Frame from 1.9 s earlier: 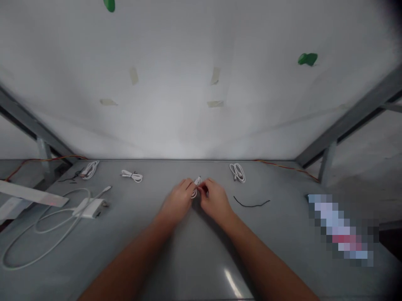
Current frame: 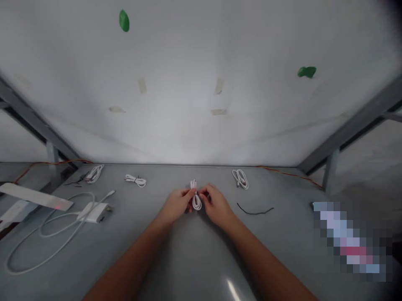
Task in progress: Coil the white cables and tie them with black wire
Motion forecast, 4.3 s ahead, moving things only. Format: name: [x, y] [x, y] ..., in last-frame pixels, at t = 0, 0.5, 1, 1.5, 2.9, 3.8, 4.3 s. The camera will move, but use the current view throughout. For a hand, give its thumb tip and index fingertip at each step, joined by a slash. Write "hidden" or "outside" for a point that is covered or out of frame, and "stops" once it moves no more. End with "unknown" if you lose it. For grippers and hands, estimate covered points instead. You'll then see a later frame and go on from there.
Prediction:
white cable: [195, 196] [191, 188] [191, 188] [191, 188] [154, 180] [121, 186] [121, 186]
white cable: [241, 179] [241, 179] [241, 179] [241, 179] [232, 177] [203, 180] [199, 187]
left hand: [197, 188]/[197, 201] [179, 186]/[180, 178] [181, 188]/[179, 177] [181, 188]/[179, 178] [170, 189]/[173, 183] [197, 191]/[200, 179] [194, 183]/[197, 183]
right hand: [202, 195]/[200, 196] [205, 190]/[204, 180] [204, 190]/[205, 179] [204, 190]/[205, 178] [231, 186]/[230, 183] [208, 189]/[199, 184] [199, 189]/[202, 186]

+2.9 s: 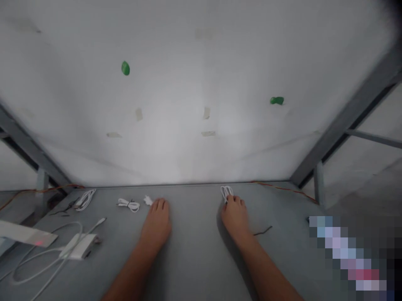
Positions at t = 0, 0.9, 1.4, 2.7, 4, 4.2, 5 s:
white cable: [149, 201] [113, 211] stops
white cable: [227, 194] [198, 199] [194, 207] [198, 200] [191, 209] [193, 211] [193, 216]
left hand: [165, 210]/[169, 204] [194, 212]/[196, 198] [190, 204]/[193, 202] [126, 189]/[127, 191] [159, 197]/[161, 193] [163, 203]/[164, 207] [192, 206]/[193, 207]
right hand: [228, 204]/[226, 201] [205, 208]/[195, 203] [194, 209]/[198, 205] [273, 185]/[278, 189] unknown

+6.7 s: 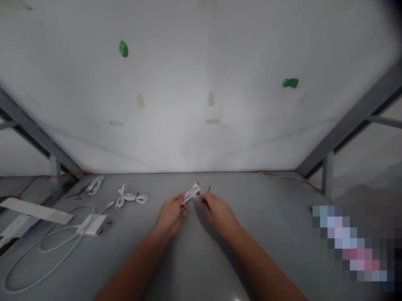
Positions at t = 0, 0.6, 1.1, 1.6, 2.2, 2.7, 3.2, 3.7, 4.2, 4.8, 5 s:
white cable: [191, 194] [195, 198] [193, 205] [196, 203] [197, 204] [197, 205] [196, 210] [196, 212] [196, 204] [198, 200] [198, 198]
black wire tie: [206, 192] [188, 195] hidden hidden [201, 203] [202, 204] [197, 209] [197, 211] [200, 203] [204, 195] [205, 195]
left hand: [189, 190]/[187, 201] [192, 193]/[195, 196] [194, 204]/[198, 208] [194, 201]/[201, 199] [200, 206]/[203, 203] [200, 207]/[205, 203] [201, 208]/[202, 207] [200, 212]/[200, 211] [194, 208]/[199, 205] [199, 198]/[196, 194] [199, 203]/[200, 197]
right hand: [205, 203]/[198, 201] [196, 208]/[191, 208] [201, 202]/[194, 208] [203, 198]/[199, 202] [201, 196]/[206, 200] [202, 198]/[207, 200] [201, 208]/[194, 207] [201, 209]/[197, 213] [203, 208]/[198, 210] [204, 200]/[204, 204] [203, 200]/[205, 204]

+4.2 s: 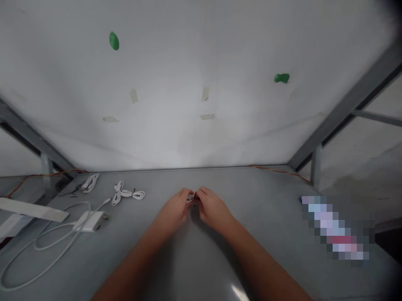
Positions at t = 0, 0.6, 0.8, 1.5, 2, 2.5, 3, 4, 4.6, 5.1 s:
white cable: [192, 198] [194, 193] [194, 192] [194, 196] [191, 188] [191, 188] [191, 188] [191, 186] [178, 184] [137, 181]
black wire tie: [196, 197] [199, 188] [201, 189] [200, 191] [194, 187] [194, 187] [194, 187] [195, 185] [178, 181] [141, 181]
black wire tie: [133, 193] [133, 193] [133, 193] [133, 193] [133, 193] [133, 193] [133, 193] [133, 193] [133, 193] [156, 192]
left hand: [190, 202]/[195, 199] [195, 192]/[192, 189] [195, 197]/[196, 191] [198, 196]/[198, 200] [178, 190]/[181, 182] [180, 191]/[179, 180] [181, 192]/[181, 181] [188, 202]/[196, 190] [175, 185]/[174, 184] [139, 186]/[126, 187]
right hand: [198, 201]/[194, 204] [200, 193]/[200, 197] [198, 194]/[201, 197] [199, 197]/[200, 200] [208, 189]/[206, 179] [202, 191]/[202, 179] [201, 191]/[201, 180] unknown

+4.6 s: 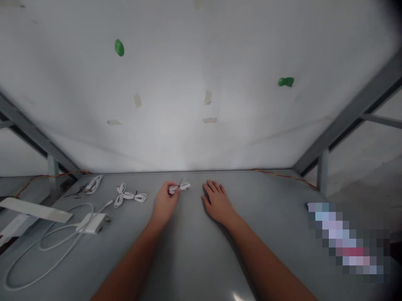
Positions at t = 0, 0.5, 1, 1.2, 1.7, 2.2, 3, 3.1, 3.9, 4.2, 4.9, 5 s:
white cable: [180, 187] [139, 184] [144, 183] stops
white cable: [135, 196] [135, 196] [176, 194] [194, 193] [193, 194] [198, 197] [194, 198] [192, 198] [164, 190] [181, 187] [232, 181] [238, 181]
black wire tie: [180, 185] [143, 184] [146, 180] [146, 180] [146, 180] [146, 180] [146, 180] [146, 180] [146, 180] [146, 180] [146, 180] [152, 181]
black wire tie: [134, 196] [155, 195] [181, 195] [193, 195] [196, 194] [199, 197] [197, 197] [196, 198] [238, 201] [248, 205] [258, 212] [258, 212]
left hand: [177, 189]/[175, 187] [141, 189]/[128, 189] unknown
right hand: [204, 196]/[203, 185] [204, 196]/[203, 186] [195, 198]/[192, 199] [195, 196]/[194, 199] [200, 195]/[197, 195] [201, 195]/[200, 198] [198, 197]/[198, 201] [198, 197]/[198, 202] [246, 201]/[244, 203] [243, 195]/[240, 194] [235, 180]/[231, 179] [242, 180]/[239, 180]

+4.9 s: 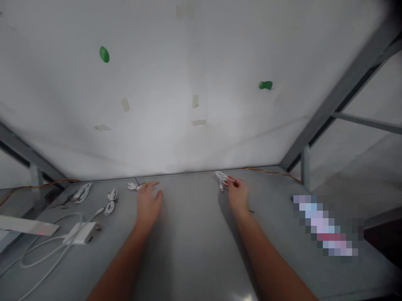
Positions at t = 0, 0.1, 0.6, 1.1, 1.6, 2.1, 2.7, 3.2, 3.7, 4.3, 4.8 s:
white cable: [134, 186] [136, 186] [173, 188] [192, 197] [192, 202] [187, 196] [194, 206] [182, 194] [169, 189] [178, 195] [191, 188]
white cable: [223, 180] [229, 180] stops
black wire tie: [138, 183] [143, 184] [172, 186] [198, 192] [195, 192] [193, 194] [195, 192] [193, 199] [240, 215] [245, 217] [245, 217]
left hand: [161, 190]/[160, 184] [150, 190]/[149, 182] [170, 193]/[172, 192] [192, 201]/[190, 196] [197, 216]/[193, 192] [180, 191]/[183, 187] [195, 211]/[196, 194] [184, 195]/[188, 197] [171, 189]/[175, 188] [180, 191]/[182, 191] [169, 191]/[169, 190]
right hand: [227, 179]/[223, 178] [233, 179]/[231, 178] [209, 189]/[206, 188] [194, 193]/[197, 201] [192, 194]/[197, 201] [194, 199]/[196, 205] [192, 196]/[197, 203] [199, 200]/[196, 204] [247, 212]/[251, 210] [232, 197]/[230, 190] [203, 195]/[197, 190]

